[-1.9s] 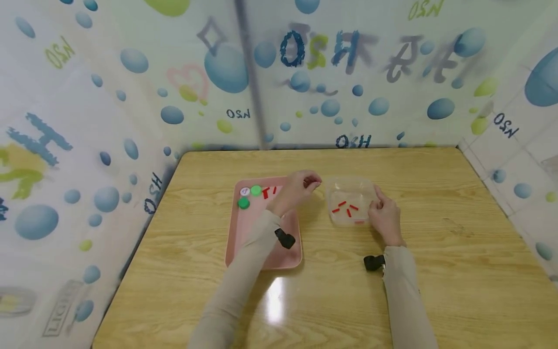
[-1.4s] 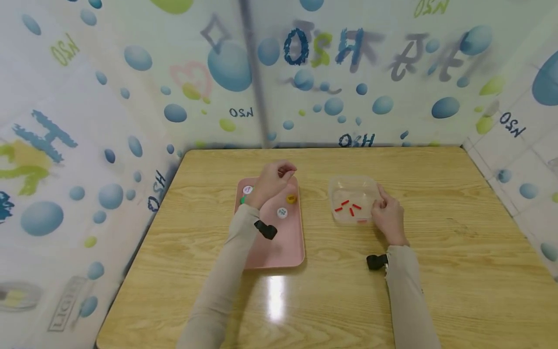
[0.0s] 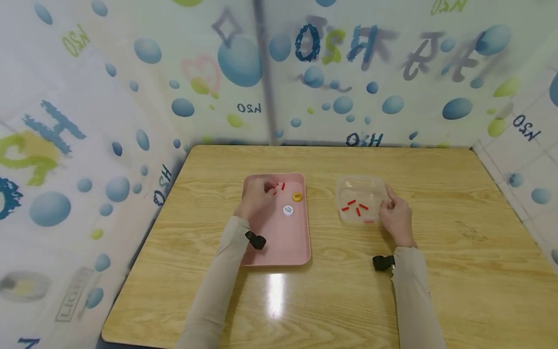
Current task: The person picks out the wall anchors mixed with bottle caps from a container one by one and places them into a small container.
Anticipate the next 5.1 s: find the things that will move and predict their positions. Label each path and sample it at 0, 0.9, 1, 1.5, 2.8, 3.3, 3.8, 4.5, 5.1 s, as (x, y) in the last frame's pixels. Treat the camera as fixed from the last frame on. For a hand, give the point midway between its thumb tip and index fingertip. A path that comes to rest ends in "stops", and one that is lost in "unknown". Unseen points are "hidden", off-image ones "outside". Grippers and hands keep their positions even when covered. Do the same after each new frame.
red wall anchor: hidden (275, 188) (278, 190) (281, 190) (293, 181) (309, 178) (319, 179) (342, 184) (360, 191)
left hand: (272, 189) (269, 192) (268, 193) (275, 192) (288, 182) (304, 180) (314, 180) (336, 185) (354, 192)

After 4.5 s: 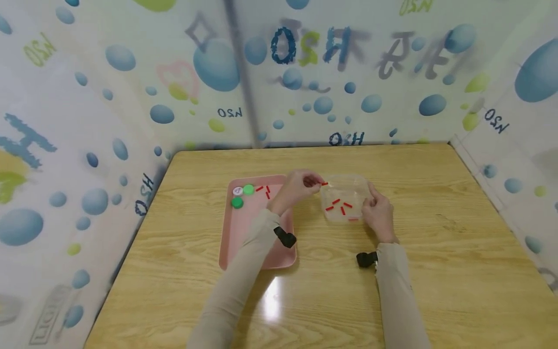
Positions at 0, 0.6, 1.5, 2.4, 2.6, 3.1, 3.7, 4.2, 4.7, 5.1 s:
red wall anchor: (324, 183) (342, 190) (349, 202) stops
left hand: (318, 186) (336, 191) (326, 188) (292, 182) (286, 183) (274, 185) (264, 195) stops

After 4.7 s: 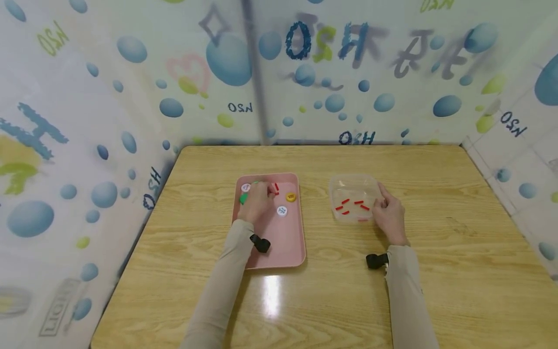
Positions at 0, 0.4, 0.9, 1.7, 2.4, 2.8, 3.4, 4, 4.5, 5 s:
red wall anchor: (276, 193) (275, 192) (279, 188) (283, 184) (294, 180) (306, 180) (325, 181) (341, 185) (354, 192) (348, 208)
left hand: (268, 195) (270, 193) (270, 192) (275, 187) (288, 184) (300, 182) (319, 182) (336, 186) (348, 192) (351, 193)

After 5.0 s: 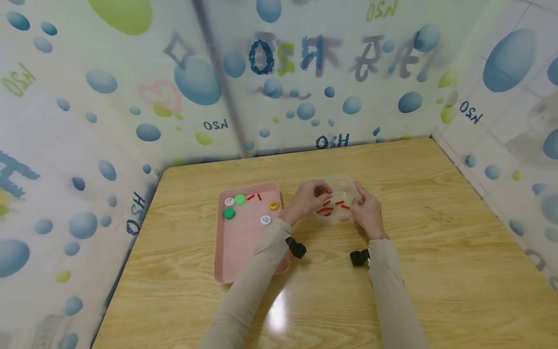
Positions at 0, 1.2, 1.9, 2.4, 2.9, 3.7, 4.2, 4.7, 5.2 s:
left hand: (327, 194) (273, 187) (251, 187) (252, 189) (257, 195) (254, 198) (257, 203) (256, 202) (254, 197)

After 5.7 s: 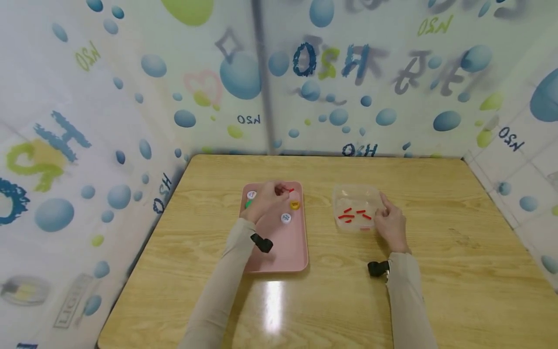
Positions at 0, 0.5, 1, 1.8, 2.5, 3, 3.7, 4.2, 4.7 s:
red wall anchor: (290, 191) (302, 188) (320, 187) (343, 191) (355, 199) (358, 214) stops
left hand: (285, 194) (297, 190) (315, 191) (337, 193) (352, 199) (340, 195) (309, 188) (290, 185) (274, 184)

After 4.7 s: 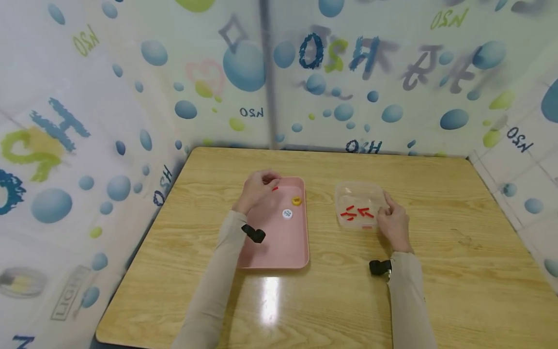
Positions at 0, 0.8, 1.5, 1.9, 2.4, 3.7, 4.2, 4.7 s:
red wall anchor: (275, 189) (276, 190) (280, 187) (281, 183) (288, 180) (315, 184) (328, 184) (344, 189)
left hand: (276, 180) (272, 191) (274, 186) (274, 184) (283, 181) (309, 185) (322, 184) (339, 188)

